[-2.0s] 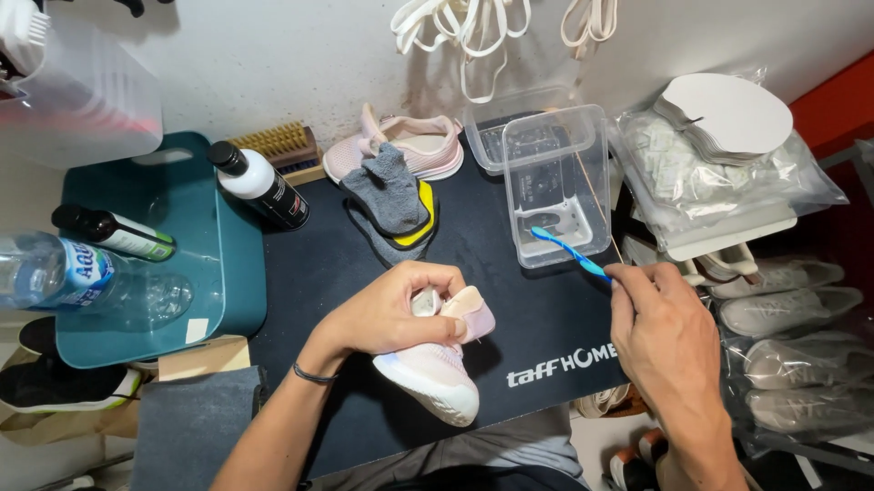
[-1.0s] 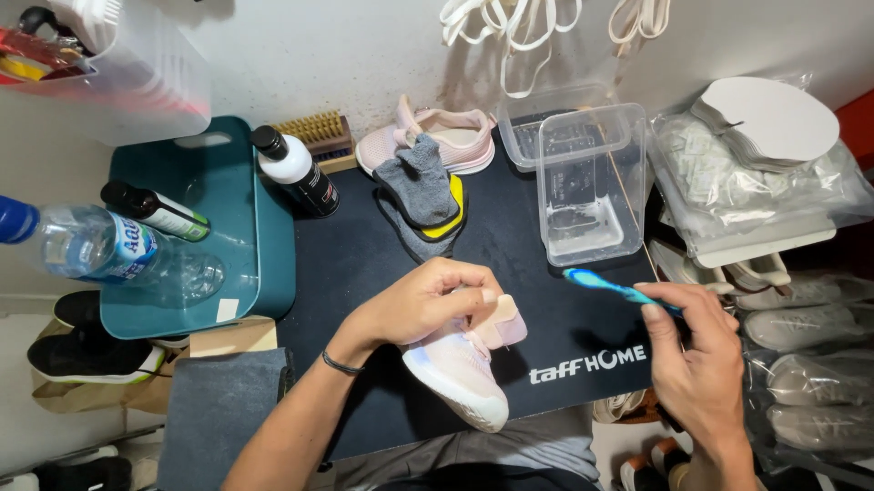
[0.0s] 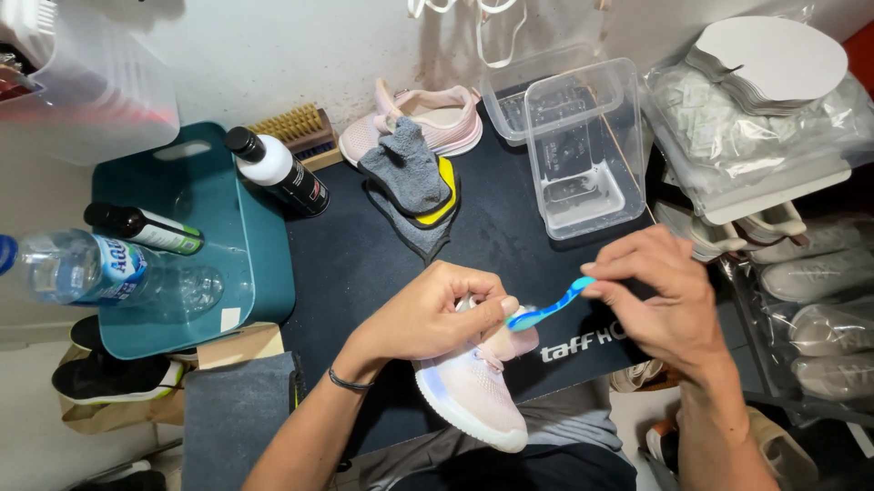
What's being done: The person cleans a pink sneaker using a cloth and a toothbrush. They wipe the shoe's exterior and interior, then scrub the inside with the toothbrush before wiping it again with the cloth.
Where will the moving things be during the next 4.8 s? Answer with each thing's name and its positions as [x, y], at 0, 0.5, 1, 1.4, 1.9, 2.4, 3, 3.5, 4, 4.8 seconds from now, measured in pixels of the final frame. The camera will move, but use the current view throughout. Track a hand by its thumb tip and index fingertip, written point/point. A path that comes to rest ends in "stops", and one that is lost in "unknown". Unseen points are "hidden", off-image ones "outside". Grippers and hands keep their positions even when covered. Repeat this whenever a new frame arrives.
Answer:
pink sneaker: [468, 378] [466, 376] [471, 375] [477, 374] [478, 379] [480, 379] [477, 381] [474, 388] [467, 395] [480, 403]
blue toothbrush: [564, 299] [563, 304] [544, 329] [548, 335] [548, 342] [569, 320] [562, 324] [553, 335] [547, 340] [570, 315]
left hand: [518, 303]/[487, 338] [506, 299]/[489, 330] [509, 296]/[480, 333] [505, 294]/[477, 334] [506, 295]/[481, 335] [507, 298]/[483, 344] [503, 302]/[484, 344] [498, 316]/[505, 336] [499, 322]/[514, 338] [508, 330]/[527, 345]
right hand: [581, 285]/[585, 281] [582, 294]/[587, 290] [566, 321]/[573, 322] [569, 329]/[578, 333] [566, 339]/[574, 332] [585, 325]/[594, 323] [584, 325]/[589, 322] [571, 333]/[577, 328] [567, 333]/[573, 332] [588, 291]/[595, 289]

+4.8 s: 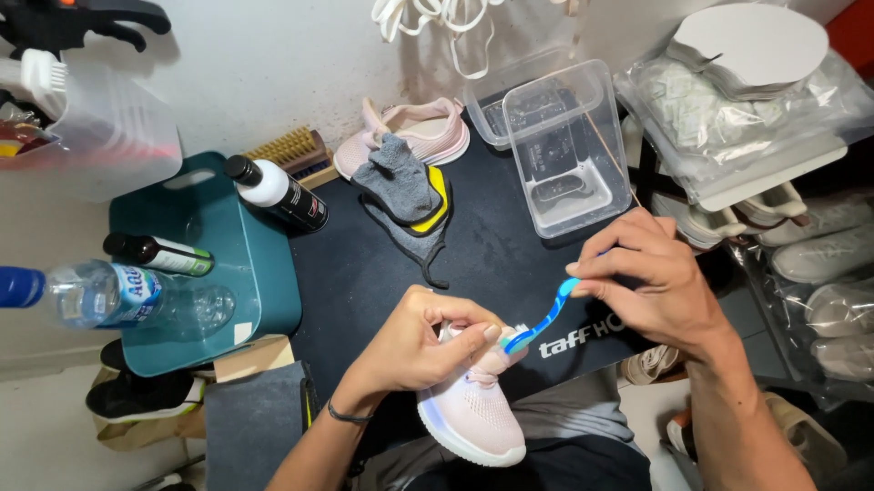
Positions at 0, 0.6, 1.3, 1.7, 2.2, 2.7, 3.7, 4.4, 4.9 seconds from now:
pink sneaker: [468, 398] [478, 379] [472, 354] [474, 353] [473, 337] [467, 340] [459, 334] [463, 334] [470, 338]
blue toothbrush: [553, 310] [555, 290] [632, 200] [620, 199] [566, 267] [540, 274] [529, 288] [520, 305] [535, 280]
left hand: [491, 327]/[510, 340] [495, 308]/[504, 321] [495, 323]/[490, 300] [498, 321]/[493, 296] [459, 244]/[496, 290] [459, 250]/[487, 295] [467, 262]/[459, 291] [470, 256]/[465, 284] [460, 246]/[490, 284]
right hand: [569, 286]/[575, 284] [573, 268]/[577, 269] [647, 210]/[667, 205] [636, 204]/[651, 202] [582, 262]/[601, 250] [559, 270]/[569, 266] [544, 288]/[557, 286] [533, 306]/[548, 312] [553, 279]/[565, 283]

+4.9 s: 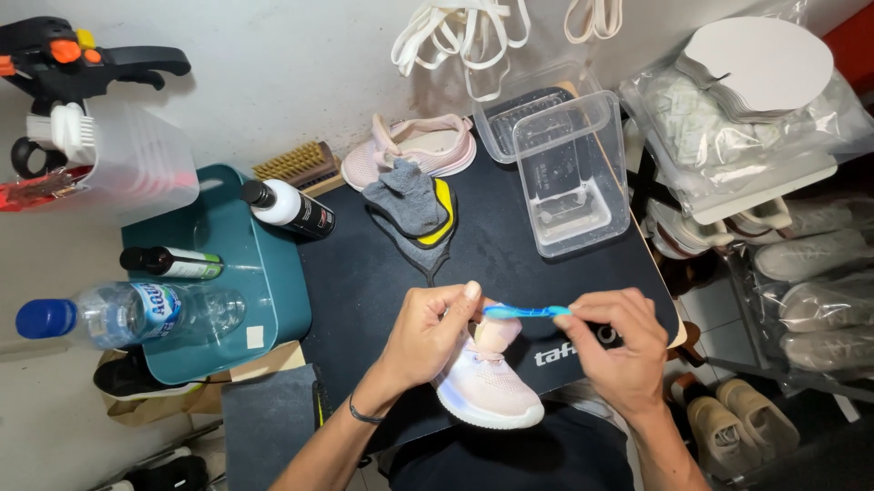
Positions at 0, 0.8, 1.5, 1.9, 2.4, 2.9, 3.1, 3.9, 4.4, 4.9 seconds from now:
pink sneaker: [482, 371] [470, 388] [490, 409] [495, 407] [499, 404] [502, 403] [502, 401] [490, 405] [491, 406] [497, 404]
blue toothbrush: [542, 312] [589, 291] [551, 326] [544, 332] [545, 329] [561, 319] [559, 322] [540, 336] [552, 324] [557, 323]
left hand: [476, 287]/[502, 318] [483, 319]/[489, 335] [517, 371]/[518, 353] [513, 366]/[505, 364] [507, 358]/[502, 356] [514, 350]/[505, 353] [513, 352]/[501, 353] [508, 360]/[511, 351] [506, 357]/[508, 354] [507, 352]/[511, 348]
right hand: [558, 313]/[570, 319] [605, 299]/[617, 302] [561, 305]/[576, 308] [551, 322]/[569, 324] [556, 315]/[572, 320] [577, 306]/[600, 313] [572, 309]/[593, 319] [550, 325]/[568, 330] [564, 313]/[587, 317] [571, 312]/[591, 319]

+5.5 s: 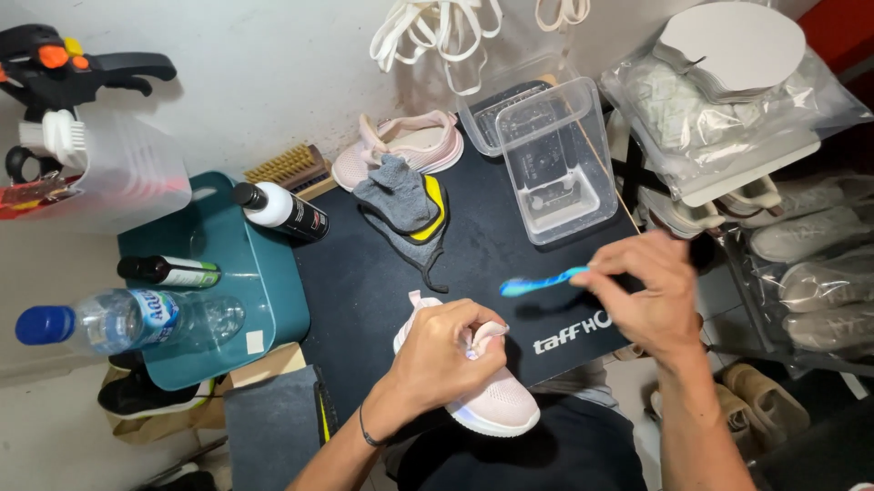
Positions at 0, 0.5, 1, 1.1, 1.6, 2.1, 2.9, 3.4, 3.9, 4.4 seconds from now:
pink sneaker: [486, 390] [425, 380] [370, 364] [366, 365] [374, 383] [373, 384] [394, 379] [397, 371] [396, 366] [376, 358]
blue toothbrush: [560, 278] [546, 274] [531, 289] stops
grey and yellow cloth: [403, 206] [403, 206] [398, 205] [395, 210] [383, 288] [407, 297] [432, 293] [434, 289] [437, 276] [453, 198]
left hand: [494, 340]/[500, 335] [416, 319]/[416, 301] [295, 307]/[348, 283] [290, 310]/[348, 285] [311, 314]/[338, 264] [318, 313]/[313, 257] [373, 296]/[374, 274] [366, 293]/[371, 268] [366, 305]/[357, 265] [312, 280]/[341, 241]
right hand: [575, 272]/[591, 280] [571, 284]/[571, 280] [377, 234]/[409, 181] [385, 222]/[385, 194] [369, 320]/[330, 323] [373, 334]/[380, 314] [376, 302]/[398, 323] [391, 293]/[391, 309] [397, 258]/[399, 299] [478, 181]/[432, 150]

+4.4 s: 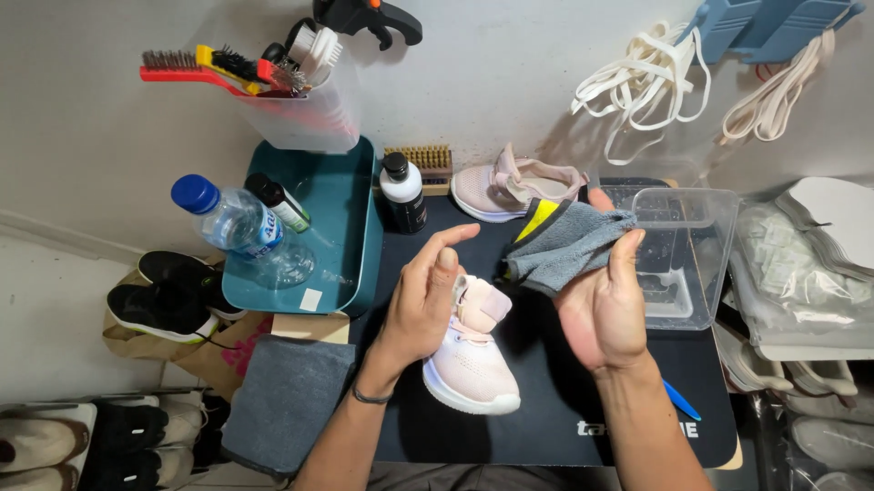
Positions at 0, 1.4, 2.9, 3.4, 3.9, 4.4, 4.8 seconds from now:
pink sneaker: [467, 355] [435, 340] [479, 343] [488, 333] [492, 339] [485, 345] [494, 342]
grey and yellow cloth: [565, 245] [507, 244] [501, 279] [512, 260] [526, 265] [516, 259] [527, 255]
left hand: [448, 255]/[476, 234] [443, 239]/[467, 212] [485, 250]/[470, 203] [502, 282]/[479, 211] [509, 320]/[514, 224] [492, 316]/[500, 223] [503, 315]/[519, 235]
right hand: [643, 231]/[593, 191] [523, 244]/[532, 237] [484, 308]/[487, 296] [534, 253]/[514, 289] [566, 267]/[526, 287] [493, 292]/[500, 280] [517, 263]/[508, 268]

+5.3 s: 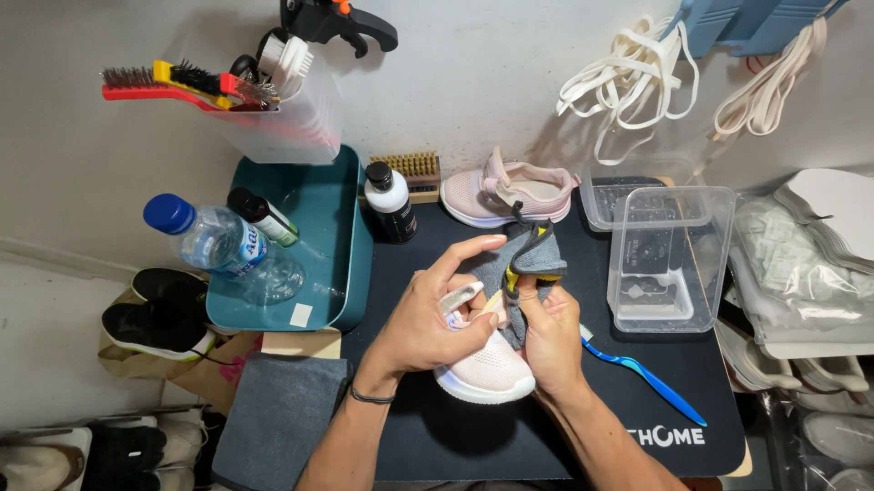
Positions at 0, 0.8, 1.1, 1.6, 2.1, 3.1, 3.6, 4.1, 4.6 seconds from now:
pink sneaker: [482, 357] [471, 364] [485, 368] [493, 378] [484, 355] [508, 375] [511, 370] [516, 342] [573, 186]
grey and yellow cloth: [522, 267] [516, 266] [527, 269] [547, 240] [486, 233] [443, 256] stops
left hand: [491, 325]/[504, 247] [487, 320]/[480, 307] [490, 318]/[488, 315] [494, 331]/[491, 328] [445, 316]/[443, 312] [457, 342]/[462, 297] [470, 336]/[474, 340] [479, 251]/[480, 269] [546, 58]/[526, 104]
right hand: [522, 265]/[506, 281] [498, 308]/[495, 293] [503, 294]/[493, 300] [532, 245]/[522, 246] [521, 257]/[506, 234] [520, 319]/[508, 324] [552, 355]/[529, 327] [581, 283]/[554, 323] unknown

